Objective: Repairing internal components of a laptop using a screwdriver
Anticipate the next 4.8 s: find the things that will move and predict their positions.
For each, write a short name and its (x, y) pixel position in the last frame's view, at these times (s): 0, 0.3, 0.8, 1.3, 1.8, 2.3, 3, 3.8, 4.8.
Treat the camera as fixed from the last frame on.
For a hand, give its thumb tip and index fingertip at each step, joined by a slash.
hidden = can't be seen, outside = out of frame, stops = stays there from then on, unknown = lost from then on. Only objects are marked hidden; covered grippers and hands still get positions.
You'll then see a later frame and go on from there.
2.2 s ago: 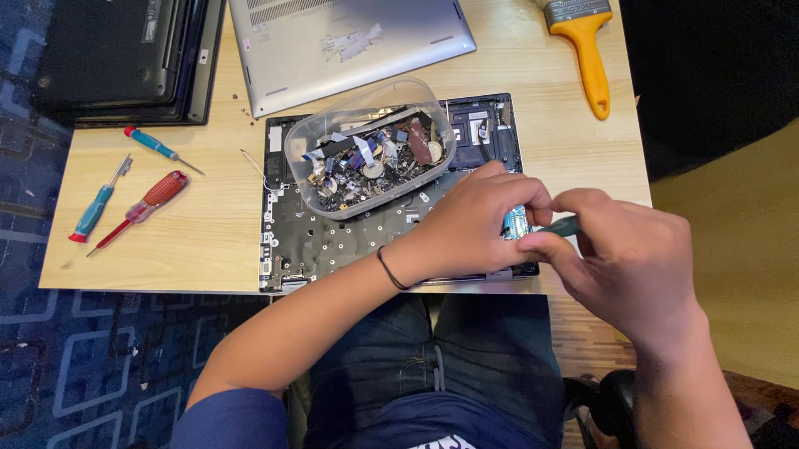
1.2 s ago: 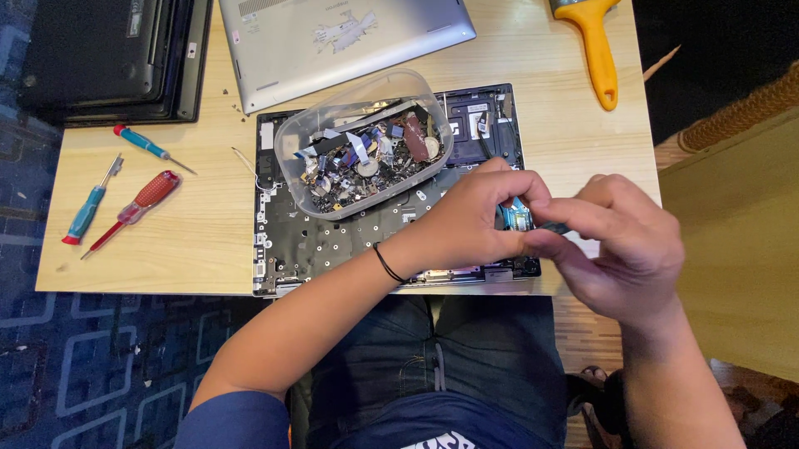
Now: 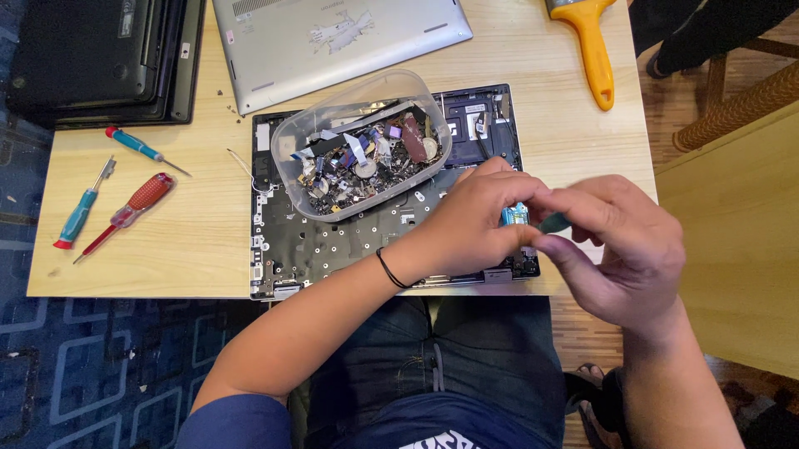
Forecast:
teal precision screwdriver with red cap: (553, 223) (552, 229) (550, 225) (539, 224) (559, 208) (576, 204) (577, 203) (581, 202) (573, 202)
left hand: (547, 239)/(545, 222) (541, 244)/(540, 214) (539, 233)/(550, 217) (554, 239)/(538, 218) (528, 230)/(538, 209) (513, 243)/(509, 247) (516, 242)/(512, 239) (512, 239)/(510, 227) (510, 245)/(512, 234)
right hand: (537, 234)/(541, 201) (546, 237)/(539, 211) (549, 233)/(536, 205) (538, 237)/(521, 215) (568, 206)/(607, 146) (598, 169)/(610, 136) (602, 159)/(601, 137) (604, 159)/(601, 137) (593, 156)/(602, 141)

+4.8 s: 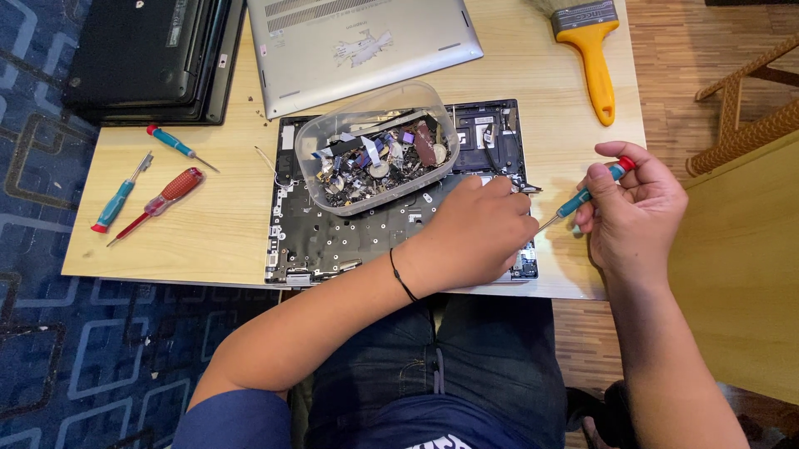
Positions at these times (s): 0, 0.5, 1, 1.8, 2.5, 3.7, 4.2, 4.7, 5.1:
left hand: (513, 244)/(515, 234) (507, 240)/(510, 230) (514, 242)/(513, 239) (514, 240)/(522, 233) (516, 244)/(522, 228) (532, 240)/(528, 249) (518, 248)/(518, 253) (512, 236)/(521, 239) (520, 241)/(517, 235)

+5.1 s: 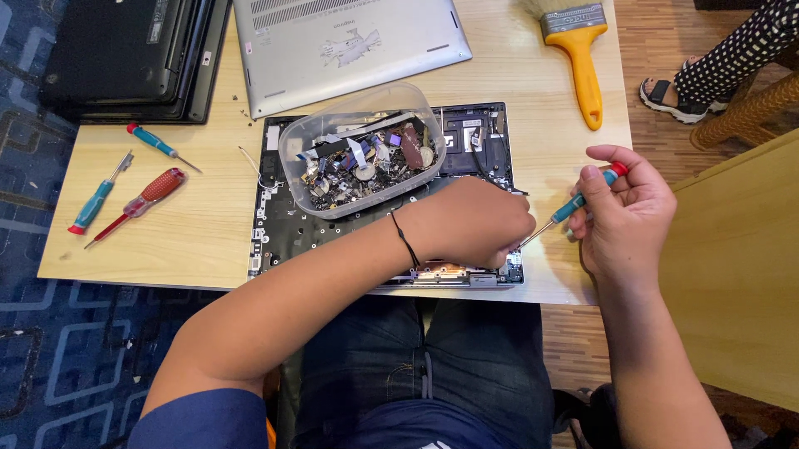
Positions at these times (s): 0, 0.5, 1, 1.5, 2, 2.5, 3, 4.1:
left hand: (505, 246)/(503, 240) (503, 237)/(496, 250) (503, 243)/(510, 245) (509, 261)/(516, 242) (502, 246)/(508, 254) (490, 235)/(498, 244) (491, 239)/(502, 244) (506, 245)/(499, 243)
right hand: (586, 165)/(593, 153) (587, 164)/(594, 153) (600, 159)/(608, 151) (601, 158)/(608, 152) (600, 158)/(605, 152) (604, 159)/(608, 152) (604, 159)/(613, 148) (587, 169)/(597, 160)

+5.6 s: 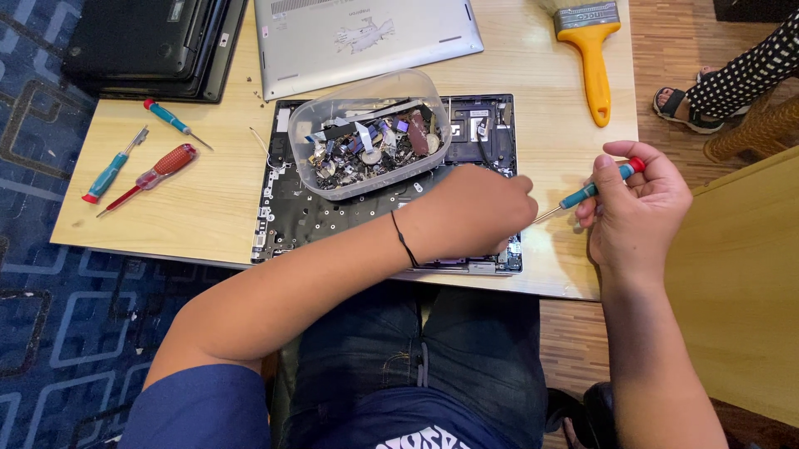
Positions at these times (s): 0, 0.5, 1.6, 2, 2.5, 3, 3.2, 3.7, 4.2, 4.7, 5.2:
teal precision screwdriver with red cap: (576, 198) (579, 156) (529, 160) stops
teal flat-tipped pry tool with red cap: (117, 163) hidden (357, 245) (543, 254) (540, 248) (530, 253) (530, 252) (526, 255) (552, 245) (537, 252) (544, 250)
left hand: (500, 227)/(506, 221) (149, 150)/(157, 139) (346, 244)/(361, 219) (465, 259)/(461, 251) (463, 229)/(464, 228) (463, 236)/(475, 230) (462, 233)/(473, 227) (467, 238)/(468, 236) (472, 259)/(493, 237) (467, 249)/(474, 237) (465, 254)/(470, 240)
right hand: (602, 152)/(609, 152) (603, 159)/(619, 158) (463, 244)/(458, 214) (538, 237)/(522, 229) (516, 240)/(515, 243) (506, 244)/(501, 243) (506, 245)/(502, 244) (511, 246)/(505, 242) (527, 234)/(527, 240) (516, 242)/(519, 257) (518, 242)/(524, 261)

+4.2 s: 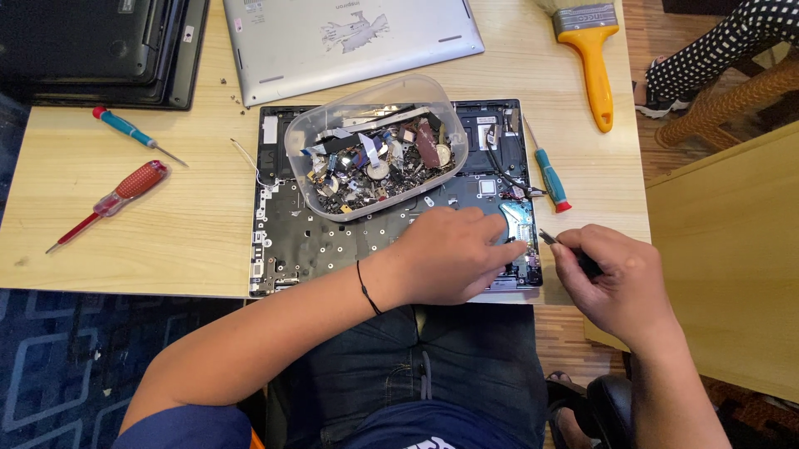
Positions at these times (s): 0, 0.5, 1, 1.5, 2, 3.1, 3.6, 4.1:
teal precision screwdriver with red cap: (546, 168) (546, 168) (546, 168) (546, 168) (546, 168) (546, 168) (556, 169) (629, 198)
teal flat-tipped pry tool with red cap: (578, 257) (561, 263) (570, 262) (549, 266) (555, 267) (534, 296) (522, 246) hidden
left hand: (498, 274)/(520, 252) (493, 265)/(500, 253) (490, 270)/(496, 255) (490, 270)/(492, 256) (496, 261)/(491, 256) (536, 338)/(528, 283) (511, 249)/(539, 236) (518, 247)/(501, 248)
right hand: (556, 248)/(555, 254) (542, 256)/(545, 271) (547, 256)/(555, 276) (533, 262)/(547, 280) (539, 263)/(549, 280) (539, 274)/(538, 291) (560, 201)/(579, 186) (680, 201)/(671, 205)

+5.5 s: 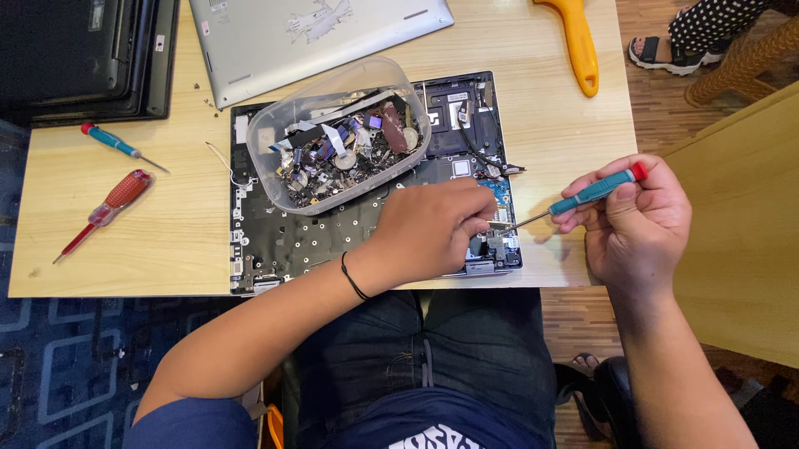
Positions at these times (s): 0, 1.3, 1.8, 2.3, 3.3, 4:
teal precision screwdriver with red cap: (578, 200) (502, 71) (483, 43) (479, 43) (422, 29) (383, 6)
teal flat-tipped pry tool with red cap: (487, 224) (209, 72) (262, 103) (278, 122) (277, 117) (277, 116)
left hand: (473, 223)/(476, 227) (244, 50)/(238, 25) (305, 104)/(298, 93) (328, 124)/(315, 120) (329, 121)/(315, 122) (308, 132)/(311, 119)
right hand: (615, 178)/(607, 177) (511, 82)/(503, 63) (499, 58)/(481, 35) (494, 59)/(477, 37) (426, 42)/(408, 30) (322, 106)/(316, 91)

